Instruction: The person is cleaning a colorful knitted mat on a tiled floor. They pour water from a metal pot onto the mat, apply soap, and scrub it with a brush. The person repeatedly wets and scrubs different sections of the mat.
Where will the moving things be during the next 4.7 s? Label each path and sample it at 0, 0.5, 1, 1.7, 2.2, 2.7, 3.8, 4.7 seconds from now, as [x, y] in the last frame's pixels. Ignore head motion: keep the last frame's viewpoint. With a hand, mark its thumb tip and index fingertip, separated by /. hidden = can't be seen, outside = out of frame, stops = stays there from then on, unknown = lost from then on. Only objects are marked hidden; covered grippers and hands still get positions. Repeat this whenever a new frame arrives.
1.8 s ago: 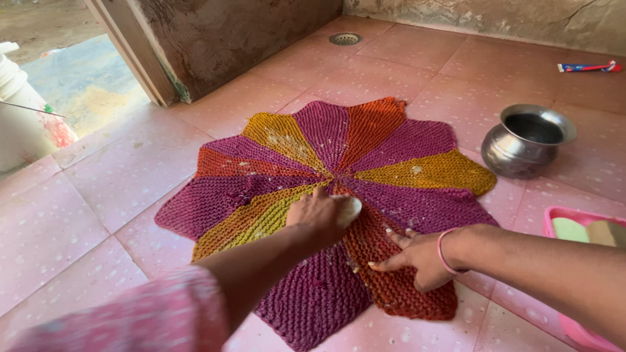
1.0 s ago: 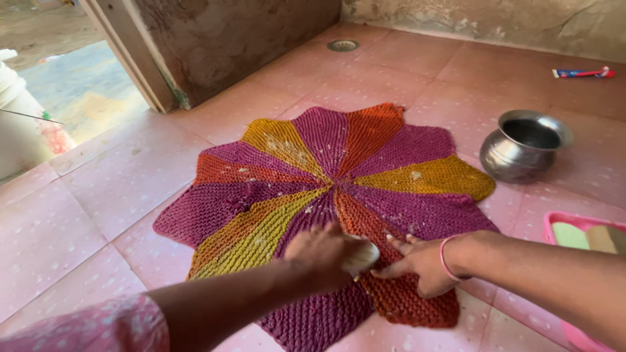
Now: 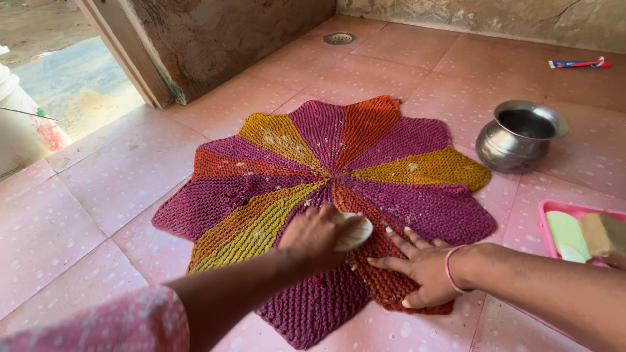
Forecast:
white scrub brush: [351, 232] [347, 226] [352, 215] [340, 182] [345, 192] [359, 212] [370, 218] [333, 178]
left hand: [341, 245]/[362, 222] [340, 248]/[357, 210] [343, 229]/[361, 208] [331, 200]/[348, 173] [341, 205]/[354, 186] [353, 224]/[366, 204] [355, 239]/[375, 211] [332, 182]/[334, 172]
right hand: [407, 309]/[371, 262] [374, 246]/[393, 212] [351, 255]/[387, 212] [349, 253]/[386, 211] [350, 252]/[384, 213] [350, 258]/[384, 220] [352, 259]/[382, 218] [351, 258]/[386, 215]

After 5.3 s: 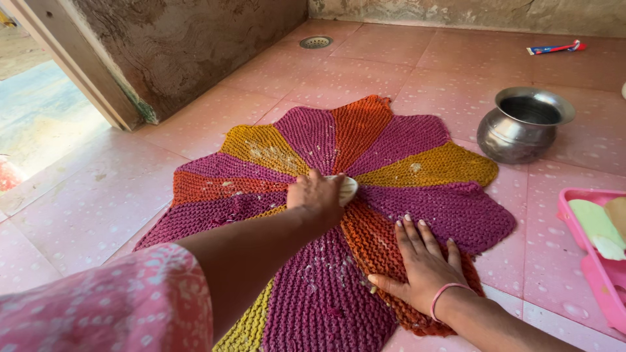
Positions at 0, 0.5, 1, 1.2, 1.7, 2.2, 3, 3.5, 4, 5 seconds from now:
white scrub brush: [342, 191] [349, 192] [373, 213] [344, 191] [342, 203] [354, 227] [350, 222] [333, 210] [362, 245] [379, 244]
left hand: [337, 204]/[345, 183] [341, 205]/[351, 183] [363, 224]/[373, 207] [345, 207]/[340, 197] [341, 220]/[351, 192] [354, 240]/[365, 216] [347, 237]/[358, 214] [329, 222]/[341, 196] [352, 258]/[370, 238] [369, 263]/[376, 238]
right hand: [370, 277]/[401, 221] [383, 271]/[423, 206] [384, 277]/[416, 214] [383, 279]/[415, 217] [382, 282]/[411, 216] [372, 292]/[404, 222] [376, 295]/[401, 224] [378, 301]/[402, 223] stops

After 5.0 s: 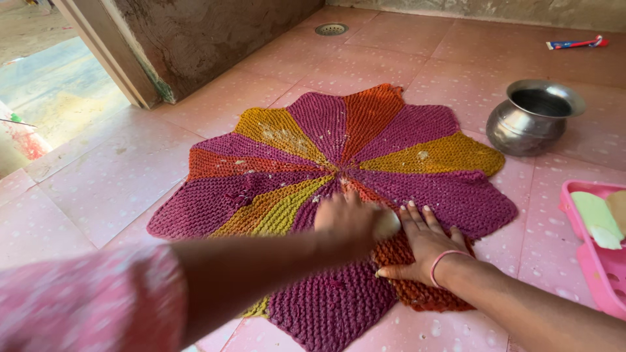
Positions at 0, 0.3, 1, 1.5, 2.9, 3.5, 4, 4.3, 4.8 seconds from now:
white scrub brush: [382, 223] [386, 232] [376, 212] [386, 226] [387, 205] [396, 204] [397, 203] [355, 173] [379, 195]
left hand: [372, 240]/[380, 217] [373, 243]/[389, 227] [355, 225]/[379, 203] [367, 249]/[389, 220] [374, 218]/[383, 195] [387, 219]/[396, 195] [392, 215]/[389, 199] [348, 183]/[355, 164] [374, 205]/[380, 188]

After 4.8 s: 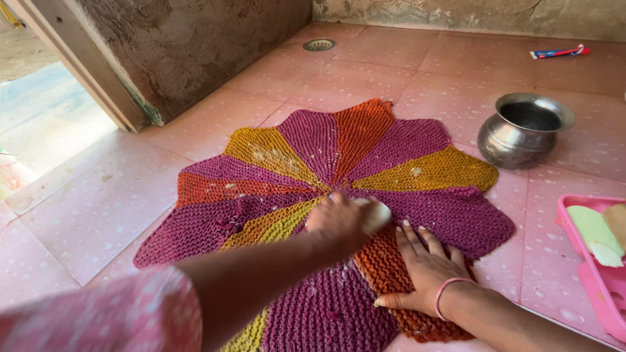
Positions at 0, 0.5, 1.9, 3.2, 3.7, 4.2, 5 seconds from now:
white scrub brush: [372, 215] [404, 243] [424, 263] [463, 282] [416, 243] [379, 233] [420, 279]
left hand: [367, 226]/[373, 207] [393, 253]/[388, 231] [418, 283]/[411, 238] [465, 314]/[464, 253] [413, 258]/[408, 219] [374, 257]/[373, 211] [419, 316]/[422, 252]
right hand: [376, 306]/[403, 228] [381, 304]/[419, 230] outside/[453, 326] outside/[465, 336] outside/[456, 336] [532, 341]/[457, 330] [439, 331]/[447, 252]

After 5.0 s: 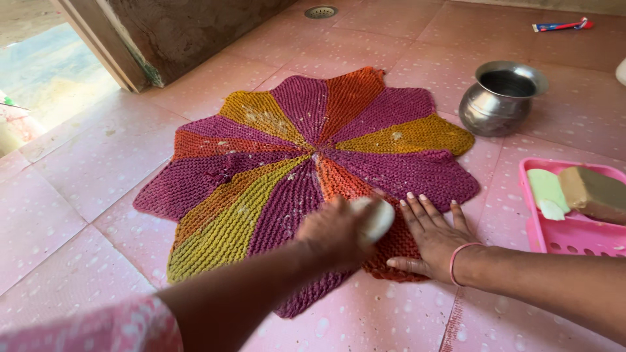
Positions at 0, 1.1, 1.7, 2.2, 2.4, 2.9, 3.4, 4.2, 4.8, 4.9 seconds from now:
white scrub brush: [374, 218] [372, 246] [375, 250] [374, 196] [409, 168] [446, 137] [430, 137] [375, 204] [375, 195] [374, 198]
round steel pot: [500, 100] [500, 100] [500, 100] [500, 100] [500, 100] [500, 92] [484, 85] [425, 132] [507, 127] [509, 128]
left hand: [369, 247]/[379, 196] [370, 281]/[374, 223] [401, 259]/[374, 228] [396, 186]/[386, 181] [428, 171]/[403, 147] [464, 149]/[432, 126] [443, 149]/[414, 123] [376, 232]/[368, 193] [374, 220]/[367, 175] [373, 222]/[369, 176]
right hand: [389, 265]/[407, 202] [397, 265]/[407, 202] [401, 271]/[407, 202] [426, 173]/[421, 182] [449, 131]/[436, 148] [509, 92]/[484, 115] [500, 88]/[498, 97] [452, 119]/[466, 139] [525, 129]/[512, 129] [526, 129]/[502, 139]

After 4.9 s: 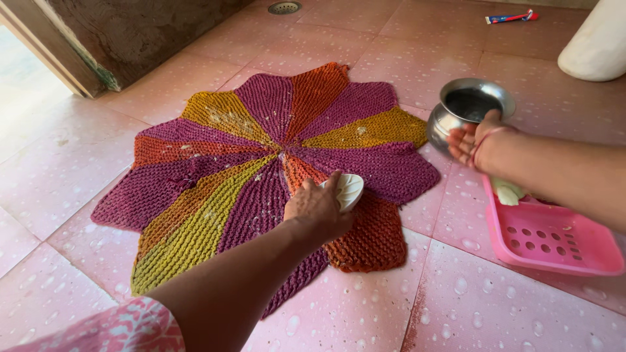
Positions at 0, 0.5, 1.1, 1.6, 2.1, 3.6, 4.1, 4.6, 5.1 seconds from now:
white scrub brush: [344, 193] [379, 230] [377, 247] [381, 242] [358, 218] [346, 201] [376, 215] [394, 221] [399, 236]
left hand: [343, 217]/[339, 171] [371, 250]/[375, 207] [365, 271]/[376, 219] [367, 263]/[376, 217] [347, 233]/[352, 204] [337, 209]/[340, 180] [364, 234]/[379, 194] [391, 248]/[393, 199] [395, 267]/[393, 215]
right hand: [487, 117]/[465, 127] [385, 274]/[404, 201] [414, 275]/[396, 250] [413, 257]/[397, 250] [419, 257]/[399, 249] [430, 266]/[397, 251] [440, 270]/[400, 254] [443, 272]/[402, 258] [448, 266]/[403, 259]

